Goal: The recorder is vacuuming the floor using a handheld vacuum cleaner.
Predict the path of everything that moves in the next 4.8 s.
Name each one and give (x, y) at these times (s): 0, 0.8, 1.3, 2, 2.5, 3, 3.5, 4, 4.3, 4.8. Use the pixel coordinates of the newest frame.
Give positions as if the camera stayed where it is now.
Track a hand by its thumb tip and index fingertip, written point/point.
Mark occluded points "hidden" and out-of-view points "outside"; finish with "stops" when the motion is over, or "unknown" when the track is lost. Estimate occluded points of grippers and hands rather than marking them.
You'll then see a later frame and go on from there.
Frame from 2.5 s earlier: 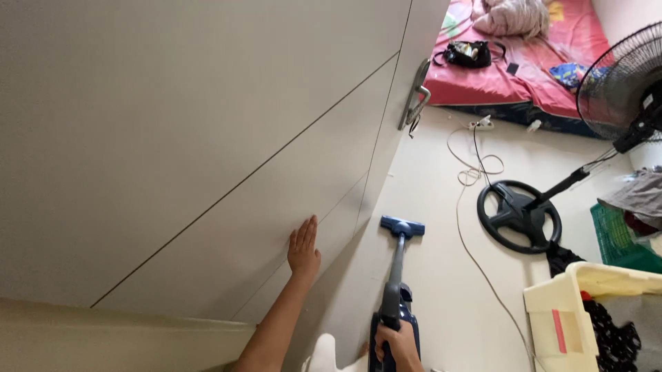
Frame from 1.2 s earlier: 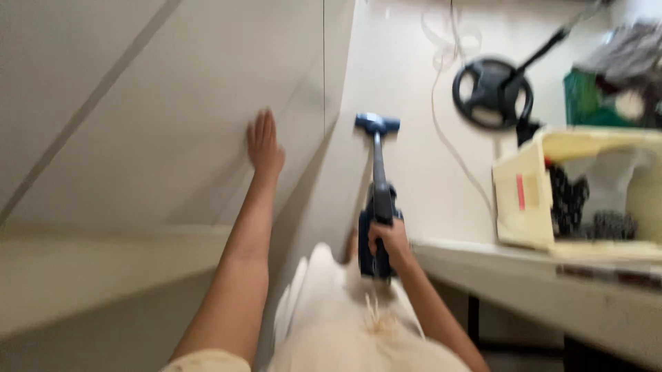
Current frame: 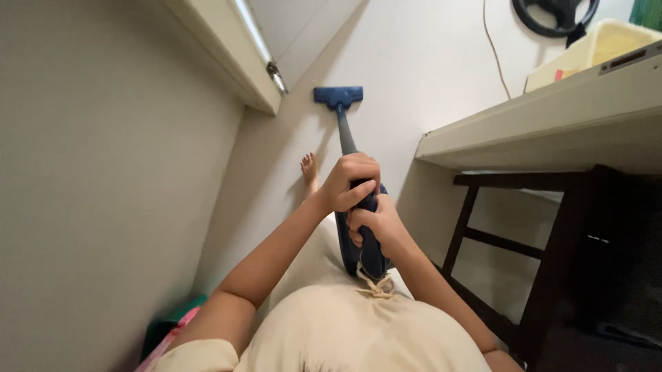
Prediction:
blue and grey stick vacuum cleaner: (355, 170) (282, 153) (245, 154) (287, 154) (358, 150) (425, 142) (435, 140) (437, 139) (432, 140) (441, 143)
left hand: (371, 187)/(368, 189) (303, 185)/(304, 185) (267, 177)/(269, 185) (286, 190)/(290, 190) (377, 192)/(377, 189) (465, 177)/(460, 177) (470, 173)/(464, 173) (472, 170)/(466, 170) (464, 170)/(458, 171) (481, 165)/(474, 161)
right hand: (351, 221)/(357, 221) (275, 198)/(277, 201) (232, 194)/(235, 195) (289, 223)/(295, 229) (376, 224)/(385, 224) (461, 209)/(467, 203) (465, 205)/(468, 203) (466, 202)/(470, 201) (459, 201)/(462, 201) (467, 196)/(472, 199)

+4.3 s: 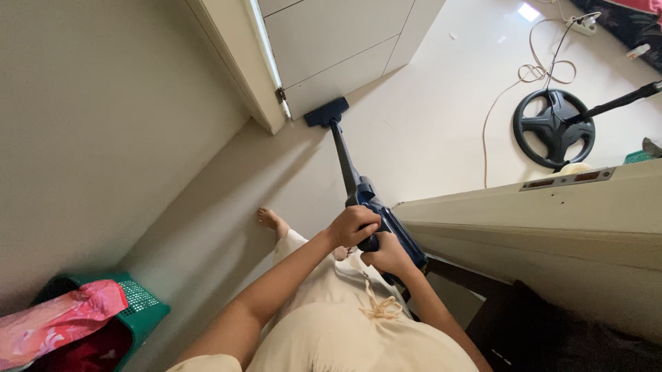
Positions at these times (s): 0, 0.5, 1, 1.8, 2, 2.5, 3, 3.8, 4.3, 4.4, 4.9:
blue and grey stick vacuum cleaner: (361, 192) (365, 197) (353, 211) (315, 161) (304, 160) (291, 190) (269, 223) (235, 251) (231, 244) stops
left hand: (376, 228)/(373, 228) (388, 228)/(387, 224) (380, 256)/(375, 252) (324, 187)/(320, 196) (322, 198)/(316, 199) (309, 247)/(310, 244) (268, 271)/(273, 267) (243, 291)/(246, 284) (246, 280)/(243, 275) stops
right hand: (366, 258)/(370, 259) (372, 255)/(376, 259) (352, 274)/(353, 280) (289, 208)/(290, 212) (282, 214)/(284, 217) (268, 248)/(269, 252) (246, 290)/(245, 298) (210, 312)/(213, 312) (204, 306)/(208, 295) (207, 304)/(211, 293) (207, 299)/(210, 290)

